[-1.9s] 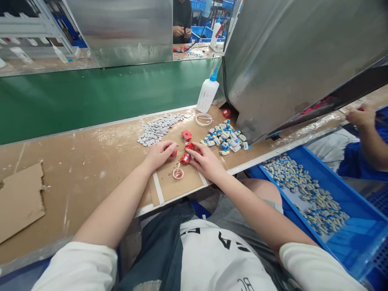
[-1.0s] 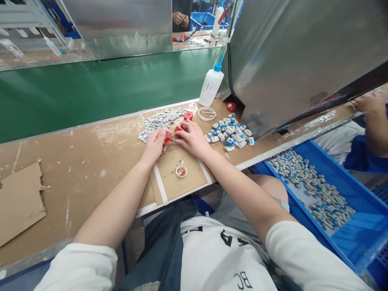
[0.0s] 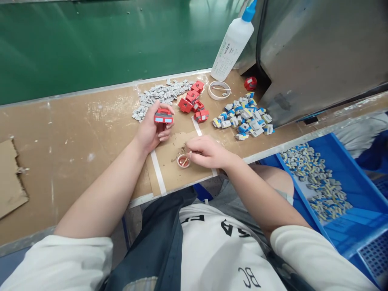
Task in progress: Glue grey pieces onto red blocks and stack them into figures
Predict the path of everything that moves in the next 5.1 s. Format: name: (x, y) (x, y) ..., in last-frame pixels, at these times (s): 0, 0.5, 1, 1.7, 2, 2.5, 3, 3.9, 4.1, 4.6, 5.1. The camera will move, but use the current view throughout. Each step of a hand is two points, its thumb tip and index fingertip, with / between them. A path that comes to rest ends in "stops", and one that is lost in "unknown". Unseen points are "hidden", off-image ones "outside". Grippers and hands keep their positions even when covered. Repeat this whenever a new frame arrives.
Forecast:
red block with grey face: (163, 117) (166, 115) (165, 118) (174, 130) (176, 132) (177, 132) (165, 121) (177, 135) (176, 133) (152, 114) (151, 114)
thin glue applicator stick: (186, 159) (186, 161) (186, 159) (193, 130) (190, 133) (188, 133) (187, 162) (187, 135) (190, 137) (187, 159) (187, 159)
left hand: (156, 91)/(175, 113) (154, 92)/(176, 115) (159, 96)/(174, 111) (176, 114)/(178, 131) (179, 116)/(177, 134) (181, 117)/(178, 134) (170, 110)/(172, 122) (181, 126)/(178, 136) (181, 124)/(177, 135) (152, 102)/(159, 114) (148, 105)/(154, 113)
right hand: (186, 155)/(198, 157) (186, 158)/(205, 163) (190, 149)/(207, 163) (208, 123)/(211, 141) (201, 126)/(209, 143) (193, 127)/(206, 141) (191, 155)/(210, 161) (195, 130)/(202, 147) (201, 132)/(207, 150) (186, 127)/(195, 136) (165, 102)/(165, 105)

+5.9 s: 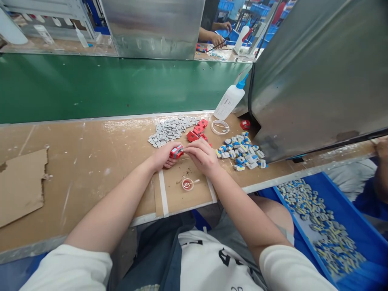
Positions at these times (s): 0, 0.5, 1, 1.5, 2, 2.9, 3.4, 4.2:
left hand: (182, 143)/(174, 154) (177, 138)/(178, 145) (179, 142)/(181, 147) (179, 143)/(181, 147) (181, 143)/(182, 146) (180, 143)/(182, 146) (183, 144)/(183, 149) unknown

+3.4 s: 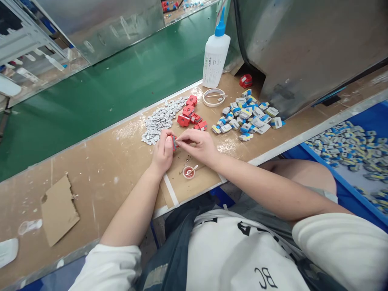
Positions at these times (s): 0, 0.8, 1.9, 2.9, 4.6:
red block with grey face: (173, 144) hidden (172, 144) (164, 142) hidden
right hand: (176, 142)/(176, 145) (177, 141)/(180, 144) (177, 149)/(181, 154) (175, 136)/(183, 143) (179, 130)/(177, 129)

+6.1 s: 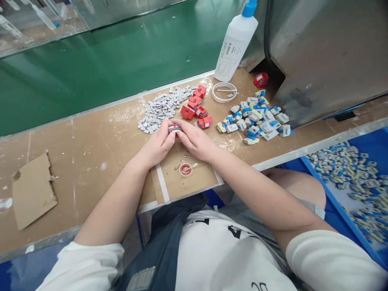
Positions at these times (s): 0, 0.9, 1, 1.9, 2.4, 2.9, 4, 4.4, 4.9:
red block with grey face: (174, 129) (172, 131) (171, 131) (172, 130) (172, 129) (172, 130) (171, 130) (163, 142) (167, 135)
left hand: (175, 132)/(176, 130) (172, 123)/(172, 130) (170, 123)/(172, 128) unknown
right hand: (176, 133)/(167, 123) (178, 129)/(167, 123) (178, 130)/(169, 123) (175, 132)/(176, 137) (171, 136)/(175, 142) (174, 139)/(175, 143) (177, 129)/(179, 137) (171, 138)/(171, 140) (176, 129)/(176, 129)

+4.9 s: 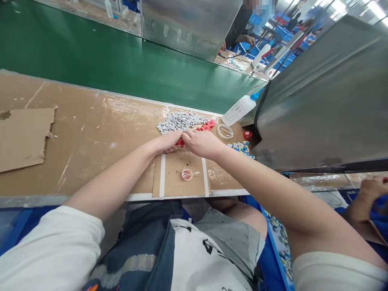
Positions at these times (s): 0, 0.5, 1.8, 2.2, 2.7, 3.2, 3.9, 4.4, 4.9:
red block with grey face: (180, 142) (180, 138) (182, 141) (184, 142) (184, 144) (187, 145) (185, 143) (184, 140) (187, 138)
thin glue applicator stick: (192, 175) (192, 175) (192, 175) (192, 173) (195, 171) (194, 149) (189, 174) (192, 172) (192, 172)
small grey piece: hidden hidden (194, 153) (194, 153) (194, 153) (194, 153) (194, 153) (193, 153) (199, 138)
left hand: (187, 136)/(178, 143) (183, 134)/(182, 142) (185, 136)/(187, 143) (185, 138)/(187, 145) (186, 139)/(187, 146) (187, 141)/(186, 149) (186, 139)/(187, 146) (186, 135)/(187, 142) unknown
right hand: (190, 140)/(187, 141) (198, 143)/(196, 146) (203, 164)/(201, 168) (193, 173)/(202, 179) (201, 167)/(212, 177) (201, 146)/(206, 159) (191, 169)/(201, 177) (193, 155)/(193, 156) (198, 136)/(197, 139)

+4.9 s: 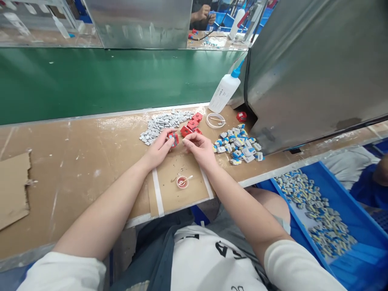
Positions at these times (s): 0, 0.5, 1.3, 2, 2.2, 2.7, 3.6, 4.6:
small grey piece: (183, 140) (183, 139) (220, 143) (184, 140) (182, 141) (181, 142) (179, 142) hidden
right hand: (181, 139)/(184, 141) (182, 138)/(183, 141) (223, 144)/(219, 143) (185, 139)/(186, 142) (182, 140)/(183, 143) (181, 139)/(183, 143) (181, 144)/(182, 146) (177, 148)/(184, 155)

